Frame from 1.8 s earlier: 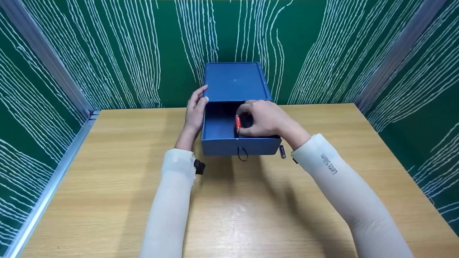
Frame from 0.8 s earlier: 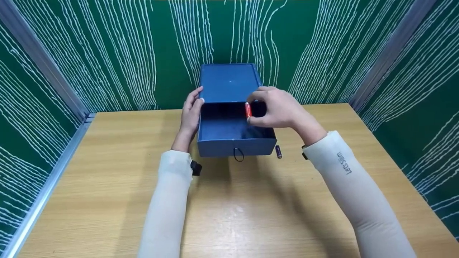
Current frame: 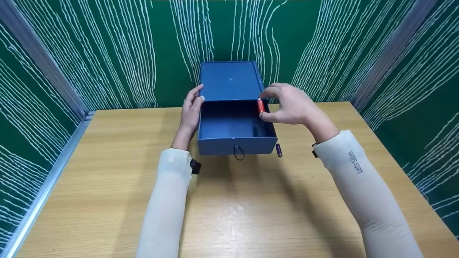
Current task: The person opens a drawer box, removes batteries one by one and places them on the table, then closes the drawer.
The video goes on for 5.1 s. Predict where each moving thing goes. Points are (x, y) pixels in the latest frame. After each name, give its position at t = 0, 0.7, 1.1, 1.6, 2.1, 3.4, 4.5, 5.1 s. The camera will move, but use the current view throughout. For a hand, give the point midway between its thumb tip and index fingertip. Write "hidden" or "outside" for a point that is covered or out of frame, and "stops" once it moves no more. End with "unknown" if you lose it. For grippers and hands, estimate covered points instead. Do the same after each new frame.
red battery: (260, 106) (272, 110) (276, 114) (276, 128) hidden hidden (274, 151) (274, 151)
right hand: (269, 106) (280, 110) (284, 115) (281, 128) (280, 134) (280, 144) (282, 150) (282, 149)

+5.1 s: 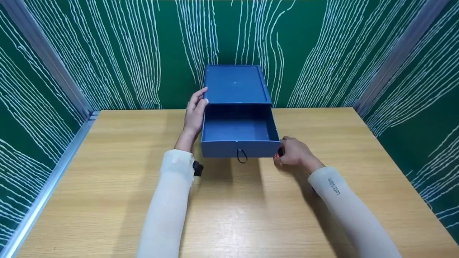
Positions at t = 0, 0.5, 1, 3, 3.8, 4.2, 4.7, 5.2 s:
right hand: (284, 154) (285, 154) (284, 143) unknown

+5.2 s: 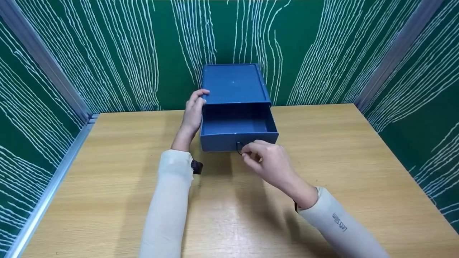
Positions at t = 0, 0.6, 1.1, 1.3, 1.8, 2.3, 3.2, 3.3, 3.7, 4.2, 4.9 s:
blue drawer with black loop handle: (238, 130) (238, 127) (238, 124) (237, 123) (238, 122) (237, 118) (237, 113) stops
right hand: (254, 153) (252, 147) (251, 143) (251, 141) (250, 134) (249, 129) (248, 121) (247, 121) (250, 124) (246, 134) (240, 134)

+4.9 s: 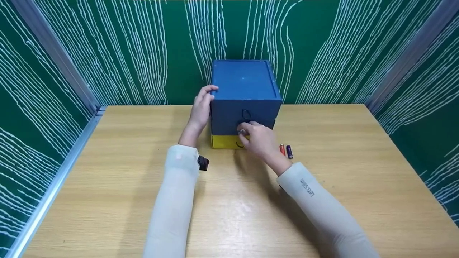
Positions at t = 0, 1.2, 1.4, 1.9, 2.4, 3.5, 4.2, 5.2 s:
blue drawer with white pull tab: (243, 128) (244, 134) (244, 135) (244, 137) (245, 141) (245, 146) stops
right hand: (249, 131) (251, 142) (251, 144) (251, 150) (253, 157) (254, 167) (252, 171) (259, 142)

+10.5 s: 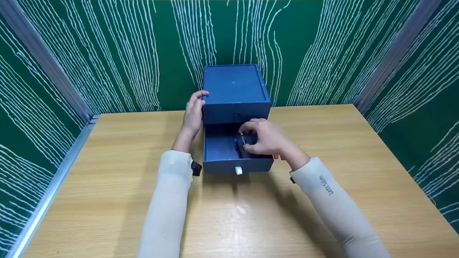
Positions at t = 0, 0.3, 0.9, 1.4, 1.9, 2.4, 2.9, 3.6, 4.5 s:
black and gold battery: (243, 140) (246, 138) (255, 139) (262, 140) (270, 141) (277, 143) (284, 146) (287, 150) (288, 152)
right hand: (252, 138) (255, 137) (263, 137) (270, 138) (279, 139) (285, 142) (292, 146) (295, 150) (295, 151)

